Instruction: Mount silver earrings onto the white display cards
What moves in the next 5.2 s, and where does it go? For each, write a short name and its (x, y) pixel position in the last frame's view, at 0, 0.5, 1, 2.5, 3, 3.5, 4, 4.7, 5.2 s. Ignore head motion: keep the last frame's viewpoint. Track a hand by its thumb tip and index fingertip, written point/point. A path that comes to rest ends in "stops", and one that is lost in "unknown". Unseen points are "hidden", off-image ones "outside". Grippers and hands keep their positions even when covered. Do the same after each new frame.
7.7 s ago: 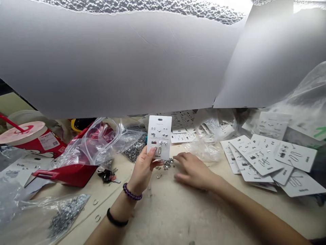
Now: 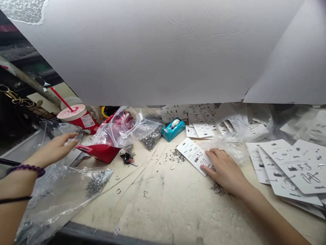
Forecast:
white earring display card: (195, 155) (195, 155) (195, 155) (195, 155) (195, 155) (195, 155) (195, 155) (198, 148) (178, 141)
white earring display card: hidden hidden (84, 122) (195, 137) (197, 134) (204, 129) (218, 127) hidden hidden
white earring display card: hidden hidden hidden hidden hidden (142, 136) (204, 131) (202, 128) hidden
left hand: (81, 140)/(82, 138) (100, 140)/(94, 141) (70, 123)/(68, 125) unknown
right hand: (203, 164)/(205, 155) (203, 165)/(204, 156) (203, 164)/(205, 156) (205, 154)/(205, 151) (194, 147)/(190, 142) (212, 125)/(207, 120) (219, 145)/(212, 140) (212, 154)/(206, 151) (192, 171)/(185, 156)

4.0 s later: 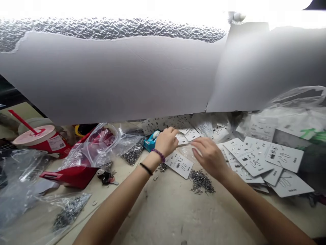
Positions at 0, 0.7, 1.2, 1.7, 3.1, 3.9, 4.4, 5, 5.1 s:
white earring display card: (179, 164) (177, 154) (157, 150) (153, 151) (162, 154) (164, 155) (167, 157) (165, 159) (164, 159)
small silver earring: hidden hidden hidden hidden (180, 157) (175, 161) (173, 166) stops
left hand: (176, 136)/(179, 134) (155, 169)/(160, 169) (161, 158)/(163, 152) (151, 154)/(152, 148) (162, 163)/(156, 152) (163, 167)/(158, 154) (165, 170)/(161, 158) (165, 167)/(159, 158) (166, 170)/(159, 160)
right hand: (192, 149)/(187, 146) (188, 158)/(184, 156) (171, 175)/(164, 163) (173, 165)/(173, 166) (182, 159)/(182, 157) (178, 164)/(174, 162) (177, 168)/(174, 166) (174, 164)/(174, 160) (172, 166)/(173, 162)

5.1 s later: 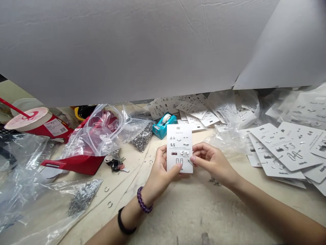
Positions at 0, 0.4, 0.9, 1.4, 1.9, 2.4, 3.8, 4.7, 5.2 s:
white earring display card: (180, 148) (174, 151) (160, 143) (161, 144) (171, 159) (172, 162) (171, 167) (174, 171) (177, 168)
left hand: (183, 162)/(173, 148) (185, 165)/(176, 149) (169, 157)/(165, 149) (170, 156)/(165, 151) (176, 172)/(173, 165) (177, 175)/(174, 168) (175, 177)/(178, 168) (178, 181)/(176, 169) (181, 181)/(179, 171)
right hand: (190, 157)/(190, 151) (188, 168)/(185, 162) (191, 151)/(188, 152) (185, 153)/(185, 156) (183, 166)/(182, 171) (180, 172)/(180, 171) (180, 179)/(181, 175) (184, 181)/(183, 179) (187, 177)/(184, 176)

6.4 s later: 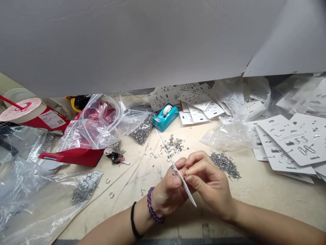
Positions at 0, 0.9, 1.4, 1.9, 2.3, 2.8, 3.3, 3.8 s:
white earring display card: (177, 169) (178, 171) (183, 168) (173, 138) (171, 139) (171, 140) (157, 133) (170, 137)
small silver earring: hidden hidden hidden hidden hidden (201, 150) (188, 141) (192, 140)
left hand: (182, 180)/(183, 171) (181, 182)/(182, 173) (188, 181)/(191, 170) (179, 148)/(175, 138) (176, 145)/(172, 136) (174, 146)/(171, 136) (157, 141)/(154, 128) (173, 150)/(170, 135)
right hand: (187, 177)/(186, 177) (187, 179)/(184, 177) (190, 181)/(186, 183) (213, 149)/(213, 157) (214, 156)/(215, 162) (204, 146)/(203, 150) (193, 142)/(190, 143) (195, 142)/(191, 143)

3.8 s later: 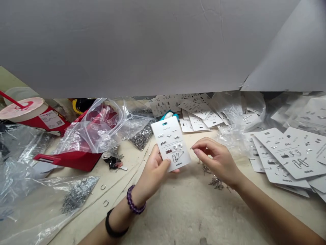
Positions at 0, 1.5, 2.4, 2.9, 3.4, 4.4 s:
white earring display card: (171, 144) (191, 147) (179, 147) (152, 144) (155, 147) (179, 176)
small silver earring: (192, 148) (194, 159) hidden hidden hidden hidden
left hand: (173, 157)/(170, 142) (183, 161)/(184, 151) (178, 157)/(179, 150) (164, 157)/(160, 151) (163, 161)/(162, 153) (179, 180)/(177, 170)
right hand: (195, 150)/(191, 151) (195, 161)/(196, 159) (204, 150)/(199, 142) (191, 149)/(189, 151) (184, 150)/(183, 154) (187, 178)/(181, 177)

